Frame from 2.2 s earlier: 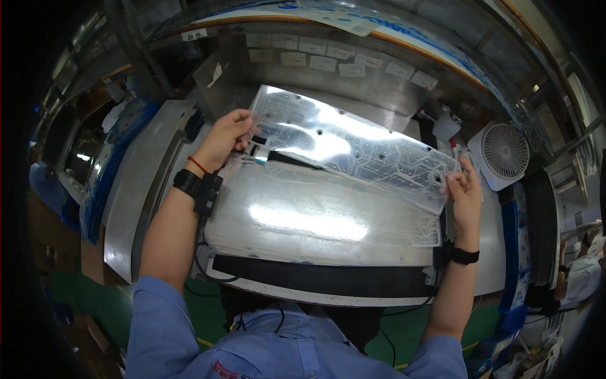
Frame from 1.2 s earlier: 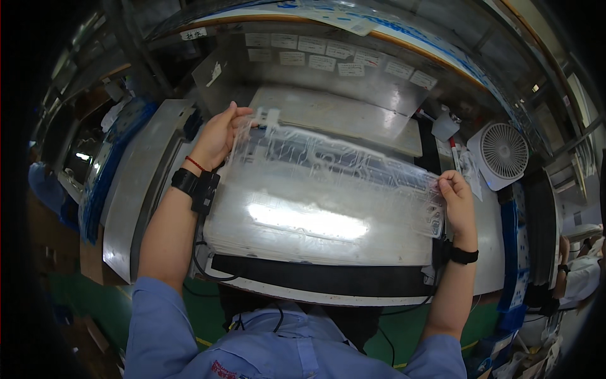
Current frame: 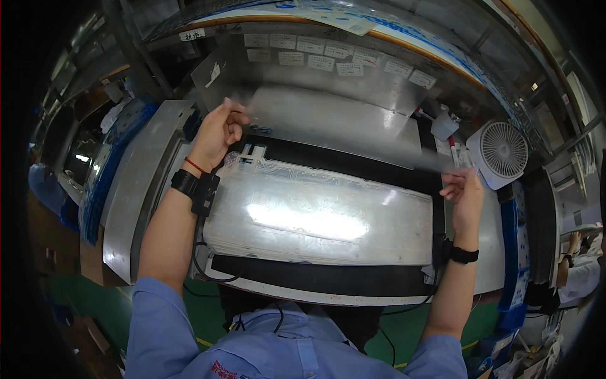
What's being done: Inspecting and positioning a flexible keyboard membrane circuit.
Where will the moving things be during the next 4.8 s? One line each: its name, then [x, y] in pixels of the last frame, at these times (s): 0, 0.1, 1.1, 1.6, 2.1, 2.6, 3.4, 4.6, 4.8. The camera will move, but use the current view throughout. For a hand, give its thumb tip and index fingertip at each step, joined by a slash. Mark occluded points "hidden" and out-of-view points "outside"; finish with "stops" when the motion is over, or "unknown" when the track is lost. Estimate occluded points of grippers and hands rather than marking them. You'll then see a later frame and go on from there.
clear keyboard membrane circuit sheet: [346, 142] [345, 161] [337, 117] [337, 117] [337, 117] [337, 117] [337, 117] hidden hidden
clear keyboard membrane circuit sheet: [325, 206] [325, 206] [325, 206] [331, 197] [334, 187] [343, 159] [347, 160] [334, 116] [334, 116]
clear keyboard membrane circuit sheet: hidden hidden hidden hidden hidden [328, 205] [328, 205] [328, 203] [332, 192]
left hand: [234, 104]/[243, 107] [237, 106]/[245, 109] [236, 111]/[242, 108] [239, 109]/[250, 114] [237, 106]/[250, 114] [250, 119]/[256, 121] [241, 107]/[250, 110] [235, 111]/[243, 109] [236, 111]/[247, 110]
right hand: [461, 171]/[454, 173] [458, 172]/[454, 170] [423, 196]/[420, 189] [433, 188]/[429, 183] [442, 180]/[439, 177] [453, 171]/[448, 169] [462, 169]/[458, 167] [424, 195]/[420, 190] [434, 185]/[432, 184]

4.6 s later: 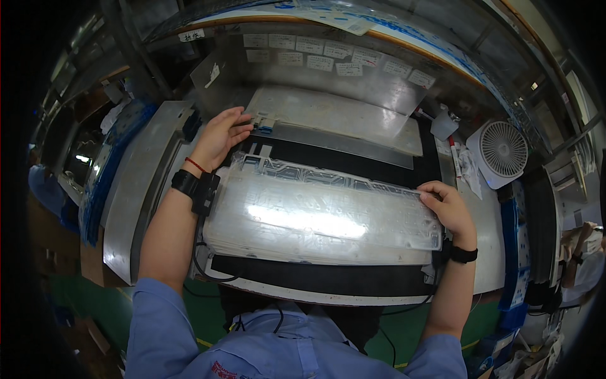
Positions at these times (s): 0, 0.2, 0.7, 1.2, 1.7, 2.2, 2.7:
clear keyboard membrane circuit sheet: [329, 203] [333, 192] [342, 166] [343, 151] [335, 180] stops
left hand: [236, 111]/[244, 109] [237, 111]/[248, 111] [253, 121]/[258, 128] [243, 112]/[250, 117] [258, 144]/[262, 122] [266, 158]/[267, 154] [233, 109]/[239, 105]
right hand: [424, 195]/[420, 190] [434, 185]/[432, 184] [440, 179]/[438, 176] [450, 172]/[443, 173] [442, 177]/[438, 180] stops

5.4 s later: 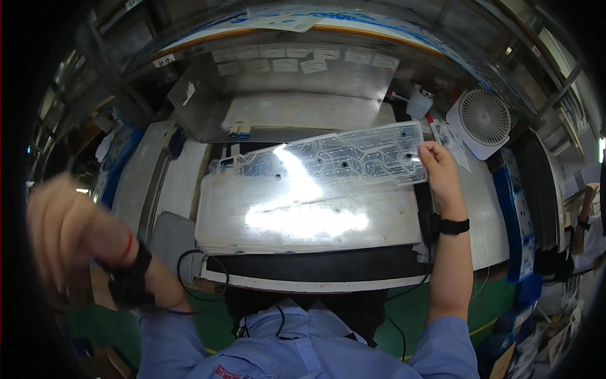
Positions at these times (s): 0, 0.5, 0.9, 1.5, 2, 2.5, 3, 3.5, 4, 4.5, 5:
clear keyboard membrane circuit sheet: [320, 168] [331, 141] [332, 150] [332, 141] [329, 140] [330, 136] [313, 115] stops
clear keyboard membrane circuit sheet: hidden [308, 210] [308, 210] [308, 210] [308, 210] [308, 210] [308, 210] [308, 210] [308, 210] [313, 210] [320, 188]
right hand: [423, 150]/[418, 151] [438, 147]/[432, 148] [440, 146]/[432, 149] [444, 144]/[438, 147] [438, 146]/[436, 145] [437, 148]/[437, 142] [415, 161]/[413, 160] [407, 170]/[406, 166] [408, 170]/[409, 166] [400, 195]/[395, 183] [413, 171]/[411, 163]

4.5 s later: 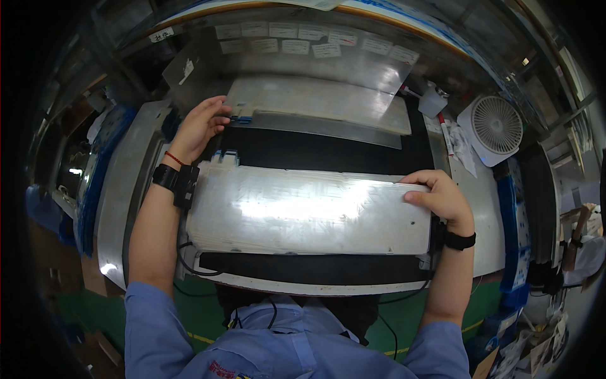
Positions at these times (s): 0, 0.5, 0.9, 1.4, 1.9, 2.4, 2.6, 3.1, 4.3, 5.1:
clear keyboard membrane circuit sheet: [312, 207] [320, 181] [317, 182] [325, 145] [323, 124] [328, 120] [328, 114] [331, 129] [316, 99] [316, 99]
clear keyboard membrane circuit sheet: hidden hidden hidden hidden [314, 191] [314, 191] [314, 191] [314, 191] [319, 166] [323, 125]
left hand: [217, 102]/[226, 99] [237, 121]/[246, 113] [235, 120]/[244, 120] [232, 107]/[242, 117] [223, 102]/[231, 106] [217, 97]/[226, 101] [208, 96]/[220, 101] [224, 107]/[232, 110] [218, 99]/[229, 105] [217, 99]/[225, 103]
right hand: [406, 196]/[402, 183] [422, 172]/[419, 162] [421, 169]/[419, 160] [436, 153]/[434, 147] [439, 149]/[433, 149] [444, 150]/[435, 152] [445, 146]/[436, 150] [435, 155]/[442, 134] [428, 162]/[425, 159] [434, 153]/[429, 155]

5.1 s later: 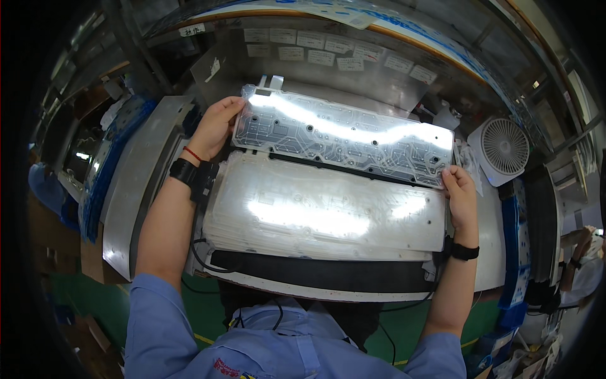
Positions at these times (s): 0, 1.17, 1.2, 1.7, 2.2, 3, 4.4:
clear keyboard membrane circuit sheet: [343, 136] [343, 149] [343, 149] [349, 142] [337, 114] [337, 114] hidden
clear keyboard membrane circuit sheet: [329, 200] [329, 200] [329, 200] [329, 200] [329, 200] [330, 200] [343, 141]
left hand: [241, 101]/[248, 105] [228, 91]/[238, 102] [228, 92]/[237, 102] [250, 115]/[254, 117] [236, 101]/[242, 98] [238, 102]/[246, 103] [243, 101]/[250, 106]
right hand: [445, 170]/[441, 172] [452, 169]/[450, 162] [452, 169]/[451, 161] [455, 169]/[455, 160] [437, 178]/[439, 163] [430, 187]/[428, 180] [449, 168]/[444, 166]

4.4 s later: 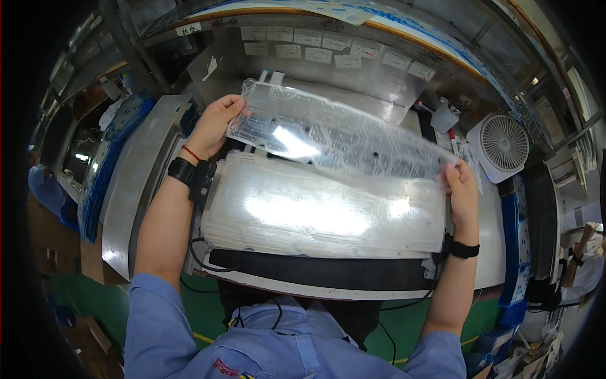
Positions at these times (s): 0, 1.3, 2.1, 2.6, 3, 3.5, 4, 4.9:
clear keyboard membrane circuit sheet: [341, 138] [344, 127] [336, 107] [336, 107] [336, 107] [336, 107] hidden hidden
clear keyboard membrane circuit sheet: [329, 201] [329, 201] [333, 174] [343, 152] [342, 131] [338, 150] [339, 136] [336, 112]
left hand: [241, 100]/[247, 104] [239, 103]/[246, 103] [239, 99]/[250, 105] [253, 110]/[257, 116] [240, 100]/[247, 103] [225, 90]/[236, 100] [238, 109]/[245, 108] [237, 99]/[244, 97]
right hand: [448, 165]/[443, 163] [452, 164]/[449, 153] [443, 171]/[440, 172] [452, 164]/[447, 165] [450, 165]/[444, 167] [451, 165]/[447, 165] [435, 184]/[446, 152] [429, 188]/[431, 165]

